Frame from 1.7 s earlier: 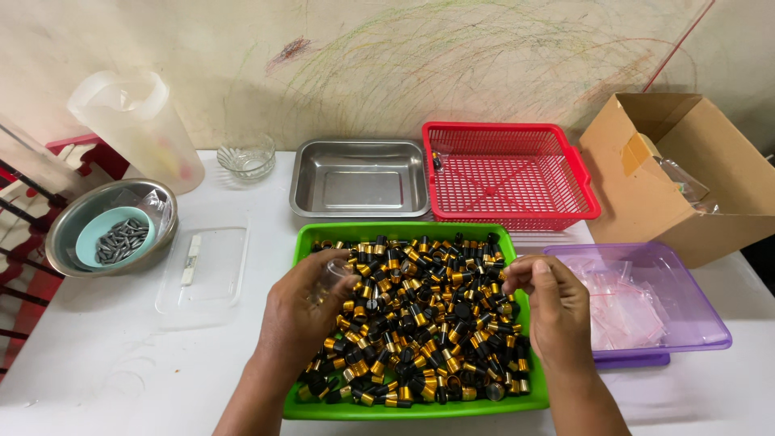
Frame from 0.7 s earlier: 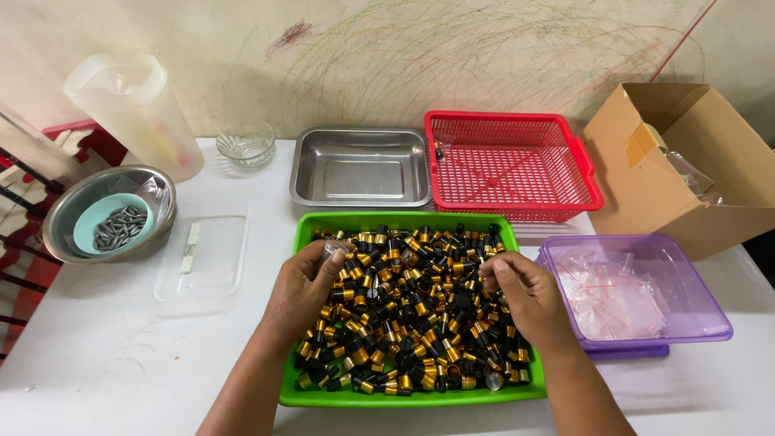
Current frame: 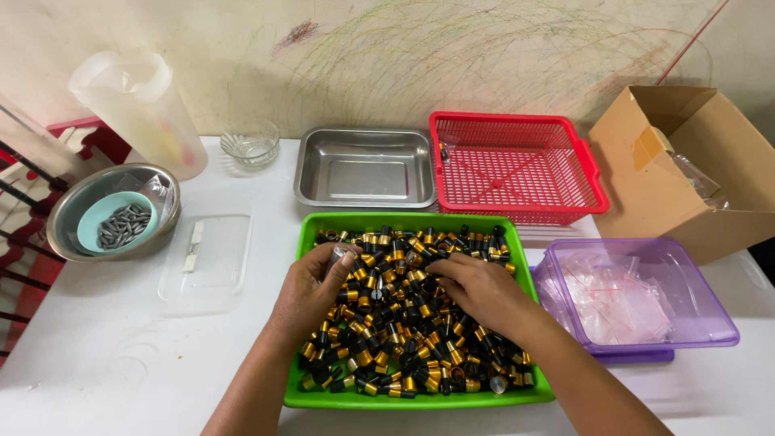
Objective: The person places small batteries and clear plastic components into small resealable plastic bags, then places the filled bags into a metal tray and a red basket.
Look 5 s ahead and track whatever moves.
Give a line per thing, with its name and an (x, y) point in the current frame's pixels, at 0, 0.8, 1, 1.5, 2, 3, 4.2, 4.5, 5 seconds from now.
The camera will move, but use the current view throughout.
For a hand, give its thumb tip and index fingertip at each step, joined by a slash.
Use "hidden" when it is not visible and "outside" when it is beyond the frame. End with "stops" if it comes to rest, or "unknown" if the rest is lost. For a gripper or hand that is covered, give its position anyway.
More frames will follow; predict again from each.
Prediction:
small clear resealable bag: (341, 253) (345, 256) (346, 257) (346, 257) (342, 262) (389, 267) (387, 286) (388, 285) (391, 280)
left hand: (349, 248)/(363, 246) (355, 252)/(367, 250) (357, 253)/(368, 251) (359, 258)/(366, 256) (360, 265)/(361, 262) (410, 268)/(406, 267) (407, 292)/(397, 269) (407, 291)/(398, 268) (414, 294)/(398, 260)
right hand: (445, 278)/(429, 270) (465, 253)/(450, 246) (476, 258)/(461, 254) (463, 253)/(455, 261) (437, 273)/(426, 277) (478, 240)/(465, 236) (429, 281)/(432, 281) (437, 271)/(440, 277) (442, 257)/(433, 252)

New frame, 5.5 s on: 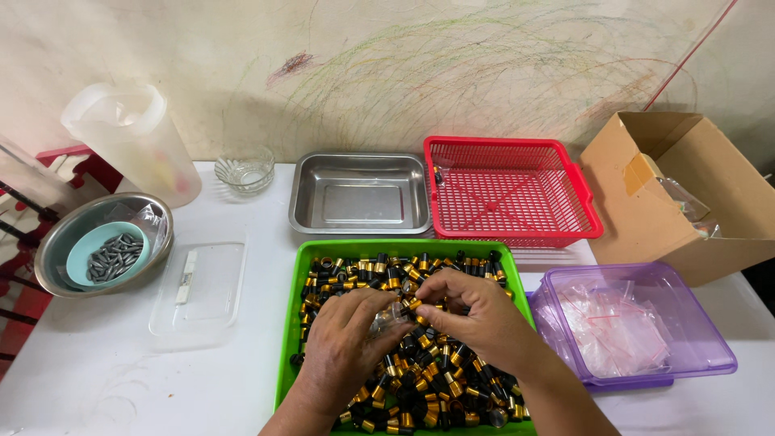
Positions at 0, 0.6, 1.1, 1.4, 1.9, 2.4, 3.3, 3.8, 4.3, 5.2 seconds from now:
small clear resealable bag: (390, 317) (392, 317) (390, 318) (391, 318) (394, 320) (393, 315) (386, 316) (383, 316) (378, 316) (409, 304)
small black and gold battery: (414, 305) (412, 303) (432, 297) (470, 273) (470, 261) (441, 281) (410, 308) (390, 310) (396, 313) (408, 318)
left hand: (412, 325)/(394, 298) (413, 325)/(398, 299) (414, 326)/(396, 300) (415, 328)/(398, 299) (415, 331)/(397, 302) (413, 325)/(395, 298) (411, 325)/(393, 299) (402, 319)/(393, 297) (401, 324)/(385, 294) (396, 320)/(391, 301)
right hand: (417, 312)/(416, 306) (420, 303)/(406, 296) (438, 284)/(426, 255) (460, 260)/(453, 256) (467, 261)/(460, 240) (441, 283)/(443, 274) (419, 312)/(416, 304) (401, 312)/(398, 304) (394, 314)/(381, 316) (424, 299)/(411, 303)

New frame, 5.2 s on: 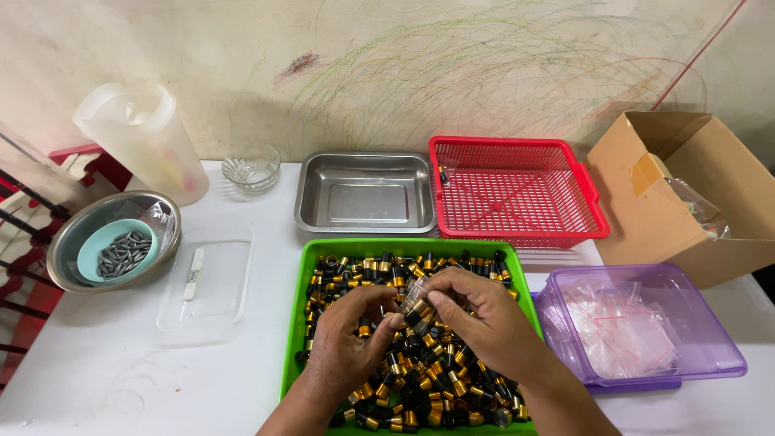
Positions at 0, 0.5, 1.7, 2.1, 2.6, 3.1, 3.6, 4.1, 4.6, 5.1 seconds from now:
small clear resealable bag: (413, 302) (417, 308) (424, 320) (425, 319) (426, 322) (425, 323) (418, 323) (421, 328) (433, 331) (430, 327)
small black and gold battery: (412, 316) hidden hidden hidden hidden hidden hidden hidden (433, 336) (430, 332)
left hand: (400, 318)/(395, 299) (415, 313)/(417, 311) (428, 320)/(431, 316) (430, 321)/(431, 317) (433, 323)/(433, 320) (432, 324)/(433, 322) (429, 322)/(428, 324) (431, 326)/(430, 328) (423, 320)/(420, 327) (430, 322)/(429, 328)
right hand: (428, 297)/(415, 300) (425, 308)/(412, 309) (438, 319)/(433, 320) (439, 321)/(434, 315) (441, 323)/(439, 322) (440, 323)/(437, 327) (436, 326)/(427, 324) (440, 326)/(435, 332) (447, 322)/(443, 331) (435, 326)/(433, 334)

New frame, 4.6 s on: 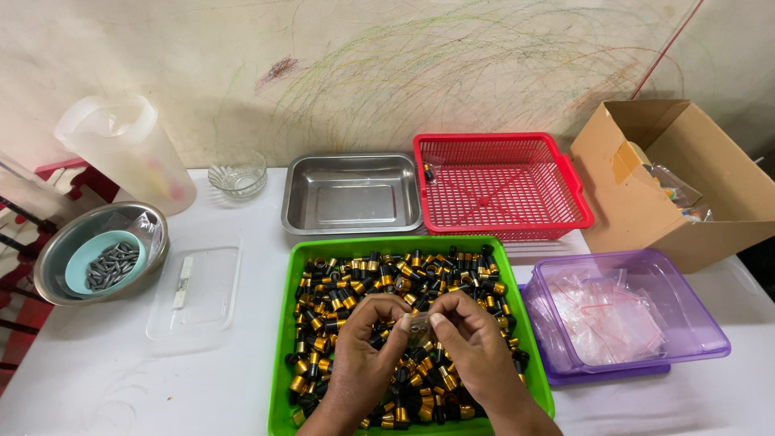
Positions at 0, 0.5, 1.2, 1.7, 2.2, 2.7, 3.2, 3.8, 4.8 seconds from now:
small clear resealable bag: (418, 327) (415, 323) (416, 315) (417, 311) (442, 269) (344, 180) (314, 183) stops
small black and gold battery: (418, 332) (416, 328) (413, 324) (417, 321) (440, 277) (345, 187) (314, 189) stops
left hand: (407, 316)/(405, 324) (414, 318)/(414, 324) (397, 308)/(400, 311) (406, 313)/(406, 306) (301, 277)/(307, 280) (317, 292)/(321, 298) (319, 297)/(323, 301) (322, 293)/(325, 299) (327, 295)/(328, 301)
right hand: (432, 317)/(429, 326) (420, 322)/(419, 330) (434, 312)/(428, 302) (429, 313)/(419, 309) (459, 270)/(449, 265) (353, 172)/(351, 178) (322, 176)/(322, 179) (337, 166)/(334, 173) (663, 366)/(669, 342)

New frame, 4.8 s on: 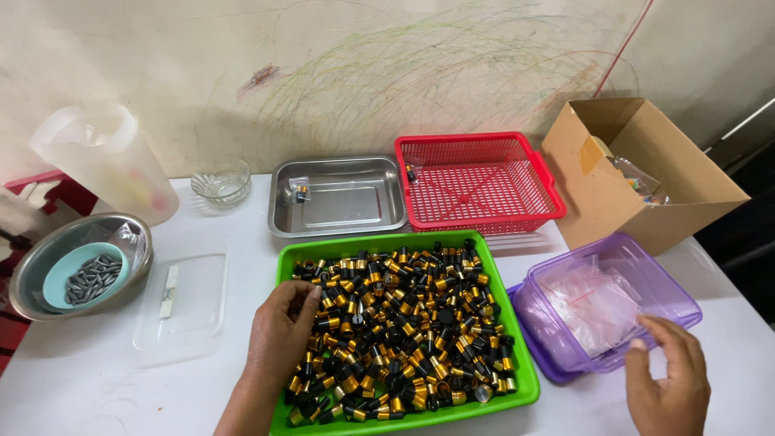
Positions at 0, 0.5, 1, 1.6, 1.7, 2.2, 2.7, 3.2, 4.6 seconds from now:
purple plastic container of bags: (612, 298) (615, 303) (565, 281) (567, 274) stops
small clear resealable bag: hidden hidden hidden hidden hidden hidden hidden (550, 270) (559, 256)
left hand: (318, 293)/(318, 300) (322, 295)/(322, 303) (324, 295)/(323, 304) (325, 296)/(324, 305) (325, 296)/(323, 305) (328, 303)/(325, 303) (330, 303)/(327, 304) (331, 303)/(328, 305) (326, 299)/(323, 302)
right hand: (634, 340)/(638, 316) (615, 349)/(616, 376) (633, 310)/(637, 343) (502, 306)/(504, 300) (441, 317)/(444, 303) (416, 337)/(413, 313) (543, 294)/(546, 280) (560, 275)/(557, 283) (564, 259)/(566, 256)

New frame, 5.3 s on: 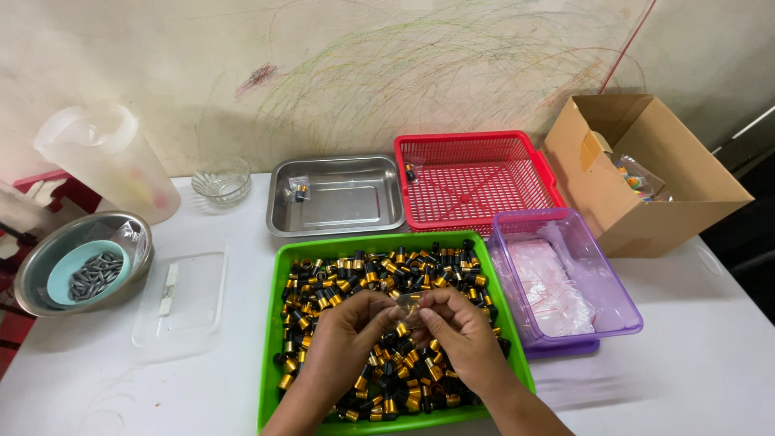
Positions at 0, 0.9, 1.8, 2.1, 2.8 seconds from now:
small clear resealable bag: (408, 308) (407, 324) stops
left hand: (399, 315)/(401, 313) (399, 324)/(403, 334) (406, 330)/(403, 312) (410, 335)/(406, 313) (417, 344)/(397, 295)
right hand: (423, 315)/(418, 312) (427, 317)/(427, 334) (419, 329)/(433, 310) (414, 334)/(422, 295) (422, 324)/(423, 293)

